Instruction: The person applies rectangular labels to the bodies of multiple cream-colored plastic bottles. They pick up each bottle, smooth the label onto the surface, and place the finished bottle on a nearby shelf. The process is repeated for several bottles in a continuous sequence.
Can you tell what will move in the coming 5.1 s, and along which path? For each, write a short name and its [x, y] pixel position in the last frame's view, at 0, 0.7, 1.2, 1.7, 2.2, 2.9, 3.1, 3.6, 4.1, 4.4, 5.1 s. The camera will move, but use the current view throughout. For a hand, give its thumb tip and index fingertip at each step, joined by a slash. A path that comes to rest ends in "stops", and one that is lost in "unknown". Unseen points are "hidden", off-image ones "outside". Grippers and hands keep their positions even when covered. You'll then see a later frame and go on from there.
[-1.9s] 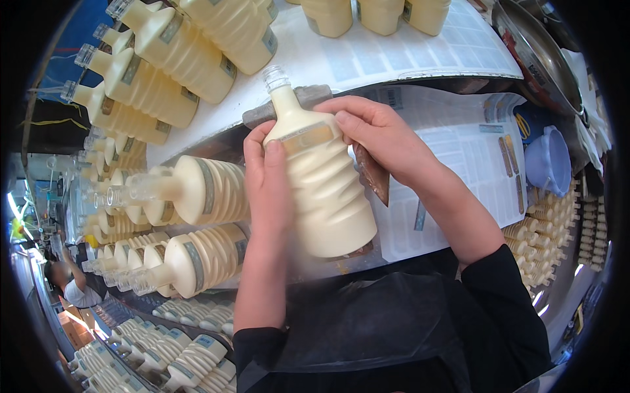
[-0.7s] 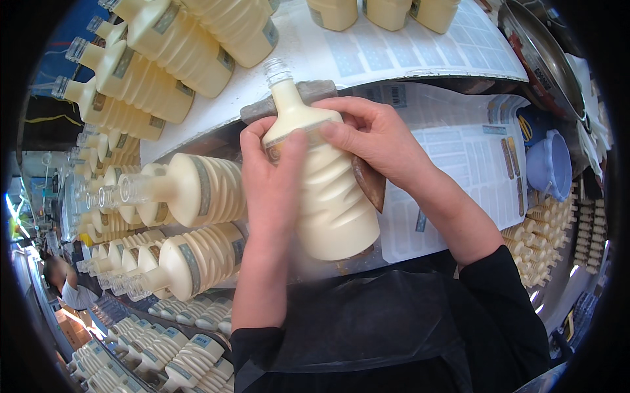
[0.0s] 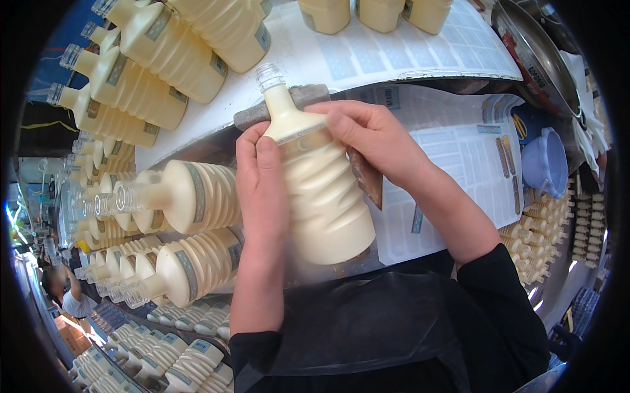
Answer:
brown flat scraper: [367, 180] [365, 186] [362, 189] [361, 189] [361, 188] [363, 185] [369, 169] [375, 159] [380, 149] [366, 181] [365, 181]
right hand: [322, 119]/[306, 114] [315, 129]/[308, 116] [315, 137]/[312, 121] [315, 138]/[313, 120] [316, 133]/[310, 120] [320, 123]/[307, 115] [344, 106]/[321, 110] [339, 175]/[321, 166] [361, 104]/[344, 106] [316, 128]/[314, 123] [319, 129]/[315, 123]

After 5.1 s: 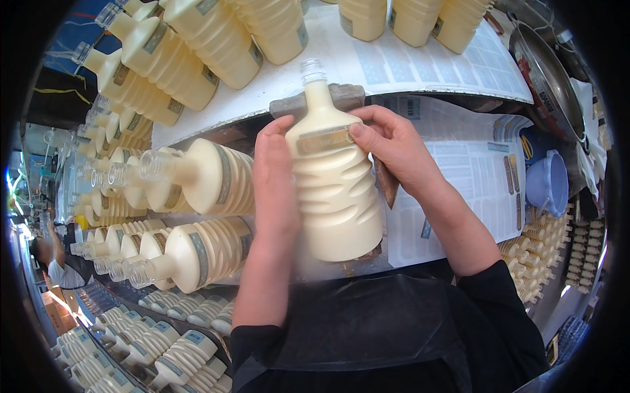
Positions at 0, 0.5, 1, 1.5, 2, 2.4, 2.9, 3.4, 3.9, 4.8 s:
brown flat scraper: [387, 182] [386, 183] [388, 180] [390, 177] [335, 172] [303, 156] [311, 135] [341, 116] [364, 102] [350, 99]
left hand: [280, 133]/[292, 123] [294, 135]/[298, 124] [295, 135]/[301, 125] [302, 135]/[304, 127] [299, 138]/[296, 125] [278, 144]/[296, 130] [308, 147]/[302, 131] [265, 153]/[287, 135] [323, 138]/[302, 123] [330, 167]/[291, 125]
right hand: [350, 127]/[343, 122] [350, 126]/[344, 123] [353, 127]/[347, 122] [361, 123]/[352, 120] [363, 179]/[355, 173] [332, 198]/[303, 172] [327, 134]/[308, 111] [315, 158]/[294, 135] [374, 103]/[374, 76] [359, 100]/[359, 68]

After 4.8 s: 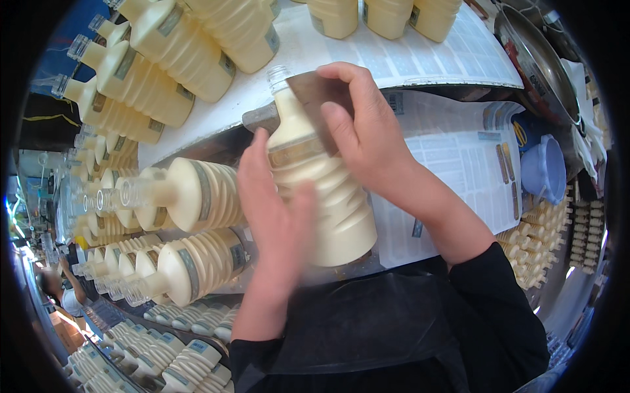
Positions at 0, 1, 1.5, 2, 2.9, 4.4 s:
brown flat scraper: [320, 104] [289, 172] [281, 132] [335, 105] hidden [410, 137]
left hand: [306, 176]/[264, 136] [327, 205]/[286, 165] [327, 202]/[266, 161] [276, 142]/[279, 131] [243, 167]/[267, 143] [322, 212]/[270, 168]
right hand: [329, 104]/[327, 70] [322, 201]/[300, 188] [298, 147]/[285, 124] [344, 105]/[348, 73] [265, 209]/[253, 199] [397, 104]/[399, 93]

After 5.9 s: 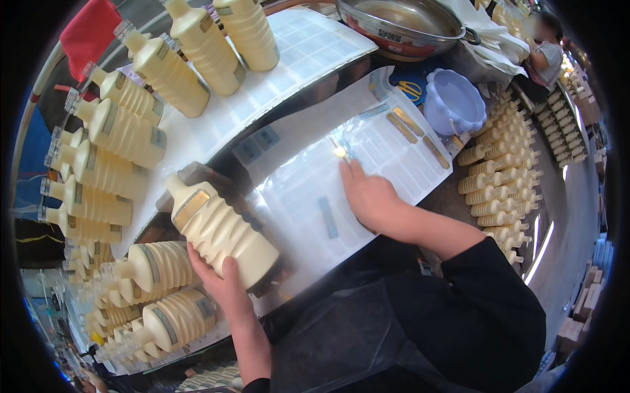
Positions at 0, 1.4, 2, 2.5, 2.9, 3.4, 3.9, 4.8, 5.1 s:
brown flat scraper: hidden [347, 293] [315, 275] [316, 254] [314, 269] [313, 265] [315, 267] [320, 260] [316, 268]
pale green label with emblem: [341, 150] [293, 250] [251, 268] [255, 261] stops
left hand: [228, 260]/[191, 241] [285, 257]/[281, 248] [236, 278]/[232, 274] [233, 277]/[232, 276] [240, 264]/[222, 257] [241, 264]/[222, 257] [231, 269]/[218, 255] [226, 273]/[216, 254] [239, 270]/[220, 255]
right hand: [362, 195]/[350, 164] [306, 255]/[290, 241] [266, 250]/[272, 249] [268, 230]/[272, 226] [264, 249]/[262, 226] [264, 248]/[262, 224] [264, 241]/[257, 221] [271, 234]/[262, 218] [266, 245]/[264, 220]

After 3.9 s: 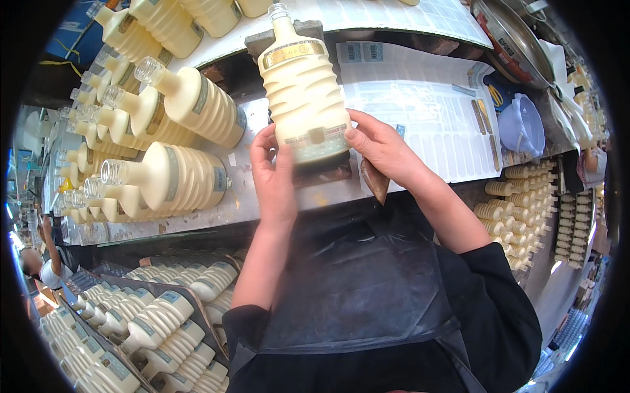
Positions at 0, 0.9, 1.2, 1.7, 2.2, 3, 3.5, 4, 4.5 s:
brown flat scraper: [374, 181] [382, 177] [373, 183] [383, 172] [380, 164] [383, 184] [370, 186] [360, 122] [310, 172]
pale green label with emblem: [319, 143] [318, 144] [318, 144] [322, 141] [333, 138] [306, 151] [316, 149] stops
left hand: [287, 143]/[274, 125] [274, 146]/[270, 124] [293, 148]/[275, 127] [318, 161]/[277, 127] [329, 155]/[283, 119] [301, 165]/[269, 133] [289, 148]/[274, 133] [301, 152]/[274, 131] [286, 151]/[273, 131]
right hand: [342, 128]/[335, 112] [353, 125]/[342, 111] [341, 134]/[341, 114] [360, 117]/[348, 117] [364, 107]/[343, 123] [366, 124]/[342, 122] [337, 138]/[334, 119] [362, 112]/[357, 108] [341, 174]/[326, 163]

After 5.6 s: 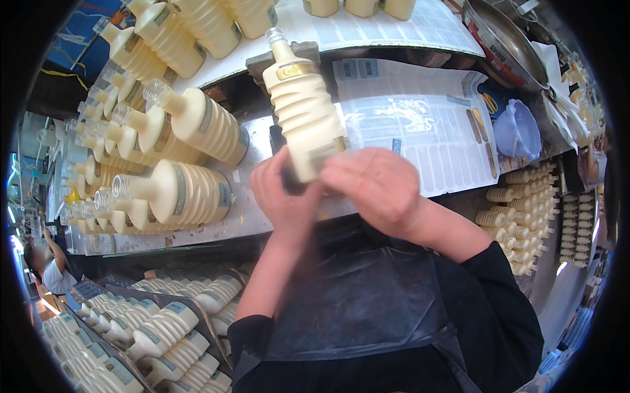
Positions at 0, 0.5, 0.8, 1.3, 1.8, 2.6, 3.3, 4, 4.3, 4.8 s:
brown flat scraper: [325, 162] [335, 166] [340, 167] [353, 165] [358, 159] [353, 163] [349, 167] [370, 174] [379, 177] [393, 182]
pale green label with emblem: [327, 152] [334, 155] [318, 162] [315, 165] [318, 162] [322, 159] [315, 164] [326, 156] [329, 156] hidden
left hand: [314, 173]/[286, 148] [321, 175]/[287, 148] [322, 176]/[278, 146] [287, 158]/[265, 141] [280, 158]/[270, 139] [274, 159]/[279, 144] [290, 161]/[277, 147] [295, 175]/[279, 143] [317, 176]/[290, 145] [324, 165]/[301, 135]
right hand: [342, 187]/[334, 173] [323, 201]/[310, 191] [343, 163]/[350, 144] [356, 153]/[359, 138] [364, 148]/[365, 136] [318, 204]/[308, 196] [347, 151]/[355, 142] [317, 202]/[307, 189] [315, 201]/[298, 189] [370, 134]/[357, 133]

